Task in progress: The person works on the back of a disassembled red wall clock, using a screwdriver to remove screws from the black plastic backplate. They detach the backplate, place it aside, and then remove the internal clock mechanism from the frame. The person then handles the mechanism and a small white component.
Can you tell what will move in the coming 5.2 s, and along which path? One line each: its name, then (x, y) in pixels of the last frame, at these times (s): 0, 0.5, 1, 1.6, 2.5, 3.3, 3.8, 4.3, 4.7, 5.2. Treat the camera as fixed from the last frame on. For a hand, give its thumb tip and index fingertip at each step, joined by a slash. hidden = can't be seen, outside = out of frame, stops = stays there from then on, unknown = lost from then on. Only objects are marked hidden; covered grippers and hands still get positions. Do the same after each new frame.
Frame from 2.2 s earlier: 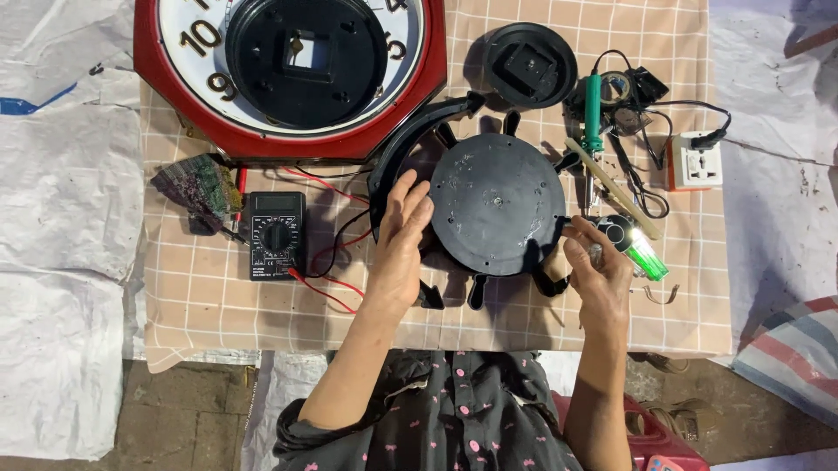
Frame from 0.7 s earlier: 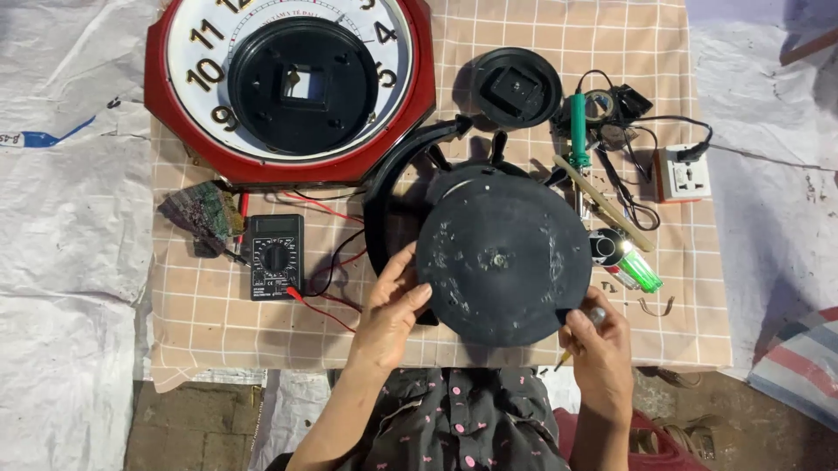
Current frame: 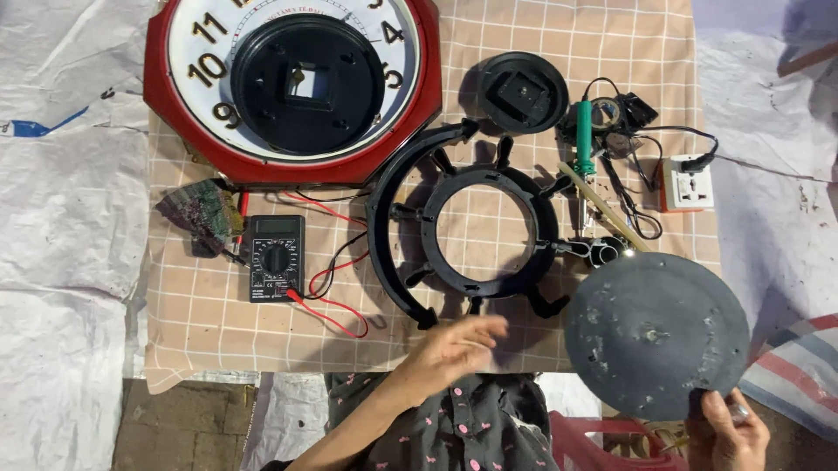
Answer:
flat black round backplate: (656, 336) (674, 317) (668, 319) (651, 293) (571, 131) stops
black round dish with square hole: (306, 84) (306, 84) (306, 84) (306, 84) (306, 84) (306, 84) (306, 84) (306, 84) (290, 79) (188, 44)
yellow screwdriver: (707, 429) hidden hidden hidden (625, 216) (658, 224) (478, 115) (480, 117) (477, 117) (465, 100)
right hand: (708, 390)/(715, 374) (724, 374)/(717, 369) (716, 379)/(719, 380) (689, 351)/(711, 343) (616, 167)/(618, 170) (633, 185)/(642, 163) (431, 50)/(440, 52) (432, 66)/(447, 70) (434, 65)/(444, 66) (435, 60)/(436, 51)

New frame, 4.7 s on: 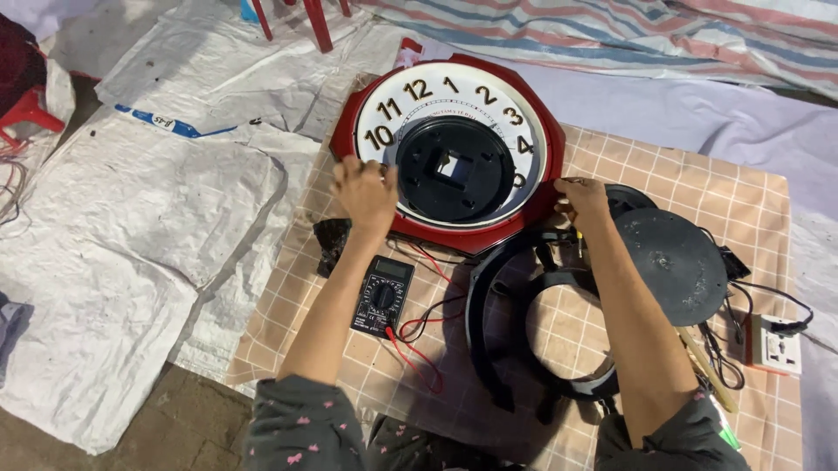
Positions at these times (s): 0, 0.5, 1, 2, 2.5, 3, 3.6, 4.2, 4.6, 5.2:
red octagonal wall clock: (446, 152) (453, 154) (450, 154) (448, 156) (437, 120) (375, 82) (301, 118) (402, 143) (432, 155) (439, 156)
black round dish with square hole: (453, 169) (415, 135) (397, 128) (424, 141) stops
yellow screwdriver: (579, 233) (577, 218) (567, 228) (570, 234) (581, 210) hidden hidden (738, 213) (787, 411) outside
clear round glass cover: hidden hidden hidden hidden hidden hidden (499, 182) (626, 234) (810, 310) (756, 407)
left hand: (390, 172)/(378, 175) (354, 149)/(351, 155) (330, 146)/(328, 152) (364, 160)/(338, 160) (345, 113)/(301, 114) (270, 118)/(218, 103) (216, 166)/(167, 155) (329, 184)/(298, 169) (356, 190)/(328, 172) (364, 193)/(328, 175)
right hand: (553, 183)/(560, 185) (560, 182)/(562, 174) (553, 186)/(564, 177) (550, 183)/(562, 191) (559, 152)/(575, 163) (543, 162)/(551, 164) (537, 183)/(552, 177) (717, 176)/(717, 178) (804, 346)/(787, 344) (757, 437)/(756, 416)

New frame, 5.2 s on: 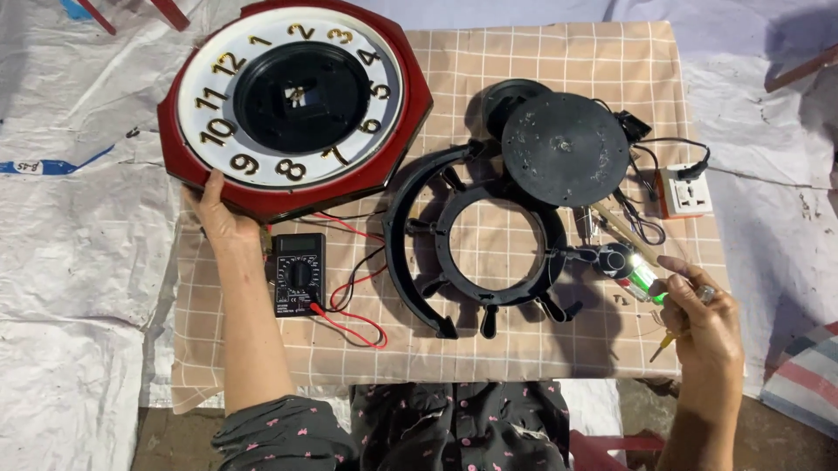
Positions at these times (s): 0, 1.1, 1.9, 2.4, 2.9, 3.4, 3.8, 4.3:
yellow screwdriver: (673, 335) (674, 380) (687, 400) (682, 398) (596, 320) (570, 298) (569, 279) (572, 281)
clear round glass cover: (664, 255) (652, 308) (662, 338) (654, 340) (525, 278) (497, 261) (494, 256) (492, 252)
left hand: (226, 173)/(184, 166) (235, 178)/(200, 179) (378, 271)/(360, 252) (463, 340)/(463, 329) (454, 349)/(456, 345) stops
right hand: (669, 283)/(666, 264) (680, 330)/(674, 309) (710, 345)/(695, 329) (693, 350)/(681, 330) (574, 282)/(575, 265) (542, 262)/(545, 245) (540, 263)/(545, 240) (554, 264)/(554, 248)

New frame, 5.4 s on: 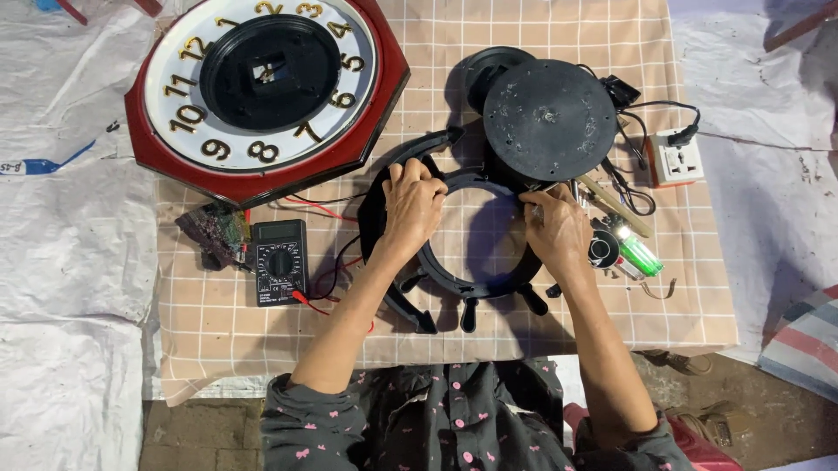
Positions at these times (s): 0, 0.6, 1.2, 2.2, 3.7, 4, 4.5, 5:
yellow screwdriver: (540, 220) (719, 309) (713, 389) (692, 291) (657, 218) (649, 219) (649, 228) (649, 228)
left hand: (440, 197)/(441, 197) (456, 252)/(499, 237) (462, 258)/(497, 243) (421, 261)/(446, 232) (348, 285)/(351, 269) (331, 297)/(340, 277) (295, 312)/(295, 296) (300, 311)/(301, 297)
right hand: (529, 209)/(522, 202) (693, 280)/(689, 261) (783, 400)/(764, 370) (670, 296)/(672, 281) (665, 236)/(666, 212) (665, 242)/(667, 220) (680, 230)/(682, 206) (600, 157)/(599, 163)

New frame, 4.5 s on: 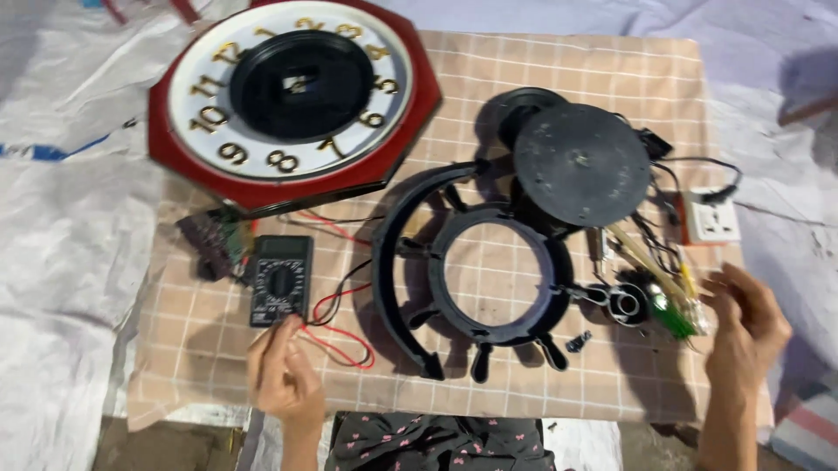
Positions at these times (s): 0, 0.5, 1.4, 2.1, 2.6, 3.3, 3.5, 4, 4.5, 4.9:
flat black round backplate: (581, 164) (580, 161) (679, 229) (712, 357) (523, 283) (499, 275) (497, 274) (502, 270) (499, 272) (506, 268)
left hand: (287, 339)/(290, 321) (292, 338)/(296, 323) (292, 339)/(295, 322) (316, 334)/(319, 318) (407, 291)/(415, 275) (429, 284)/(424, 269) stops
right hand: (716, 294)/(720, 268) (632, 207)/(630, 213) (742, 308)/(747, 309) (781, 436)/(786, 434) (595, 321)/(594, 322) (566, 300)/(567, 307) (566, 298)/(567, 305) (566, 300)/(568, 301) (563, 298)/(575, 302) (579, 281)/(576, 296)

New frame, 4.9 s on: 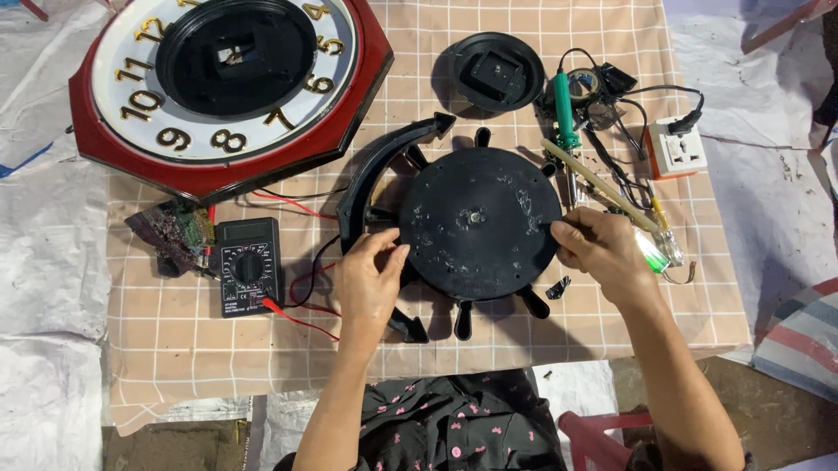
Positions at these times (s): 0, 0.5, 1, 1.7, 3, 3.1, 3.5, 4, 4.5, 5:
right hand: (553, 225)/(551, 241) (553, 218)/(550, 234) (559, 221)/(556, 236) (563, 213)/(561, 222) (541, 225)/(544, 197) stops

